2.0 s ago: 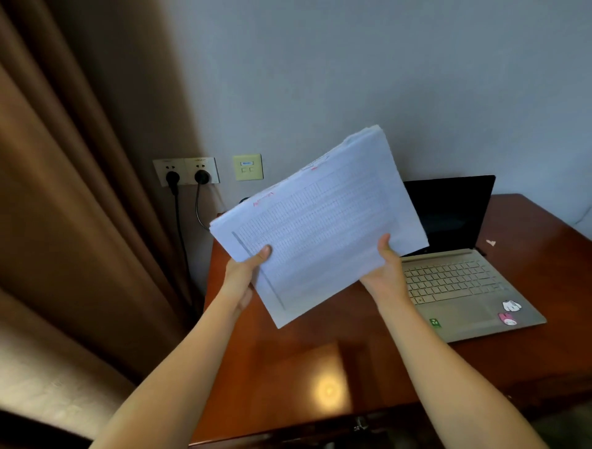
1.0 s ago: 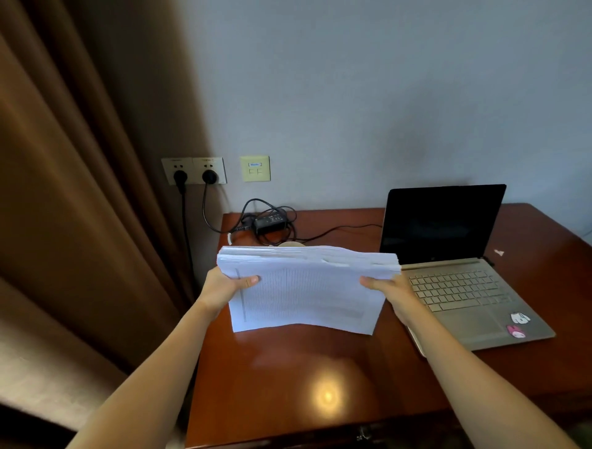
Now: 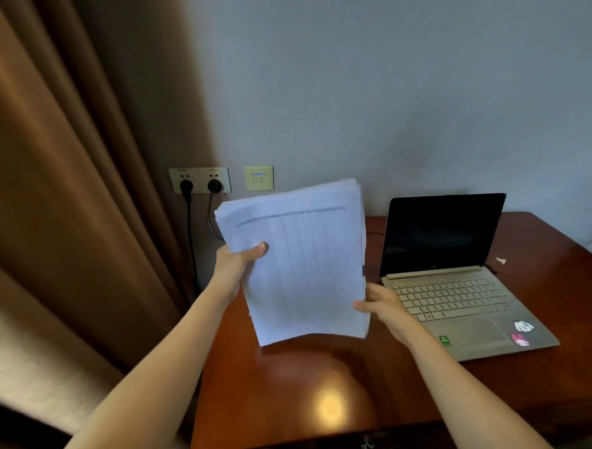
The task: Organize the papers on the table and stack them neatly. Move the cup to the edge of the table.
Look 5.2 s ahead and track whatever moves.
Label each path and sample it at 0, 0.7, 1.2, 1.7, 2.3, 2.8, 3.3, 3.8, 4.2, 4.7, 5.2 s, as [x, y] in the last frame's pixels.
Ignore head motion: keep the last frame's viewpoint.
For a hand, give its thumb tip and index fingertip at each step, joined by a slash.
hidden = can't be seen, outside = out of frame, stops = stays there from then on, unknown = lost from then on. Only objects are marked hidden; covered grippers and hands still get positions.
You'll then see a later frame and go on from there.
stack of white printed papers: [301, 266] [297, 279] [232, 291] [220, 309] [251, 313] [260, 316] stops
white mug: [291, 255] [291, 255] [291, 255] [291, 255] [291, 255] [291, 255] [291, 255] [291, 255] [291, 255] [344, 265] [360, 260]
left hand: [268, 246]/[260, 232] [274, 274]/[262, 260] [211, 271]/[203, 266] [175, 303]/[182, 295] [210, 317]/[207, 303] [220, 321]/[222, 316] [214, 326]/[216, 319] [228, 315]/[221, 297] [306, 296]/[297, 276] [324, 299]/[323, 270] [356, 293]/[330, 268]
right hand: [352, 305]/[349, 288] [322, 295]/[326, 280] [264, 291]/[268, 283] [243, 304]/[258, 308] [278, 313]/[286, 313] [289, 316]/[309, 304] [288, 320]/[306, 309] [313, 310]/[318, 309] [344, 292]/[344, 261] [353, 296]/[349, 290] [358, 291]/[352, 285]

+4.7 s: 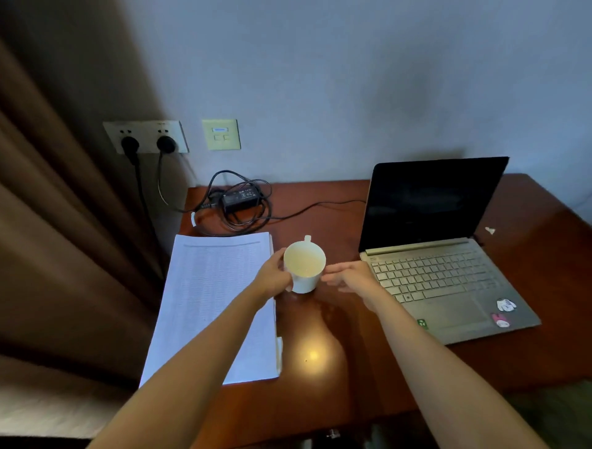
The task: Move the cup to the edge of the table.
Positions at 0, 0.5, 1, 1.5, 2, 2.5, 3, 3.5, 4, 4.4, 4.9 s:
white mug: [304, 266] [327, 259] [369, 255] [470, 252] [567, 221] outside outside [585, 162] outside outside outside
left hand: [293, 284]/[294, 249] [329, 277]/[301, 247] [359, 278]/[341, 234] [420, 279]/[417, 232] [485, 262]/[483, 219] [529, 248]/[523, 214] [530, 236]/[501, 202] [513, 214]/[491, 189] [580, 201]/[525, 187] [585, 181]/[534, 170] [565, 178]/[530, 166]
right hand: [326, 280]/[323, 272] [332, 274]/[327, 265] [369, 244]/[358, 253] [440, 243]/[420, 257] [506, 230]/[484, 244] [540, 217]/[521, 232] [539, 205]/[522, 221] [543, 188]/[527, 204] [557, 182]/[545, 195] [563, 169]/[549, 183] [553, 168]/[538, 181]

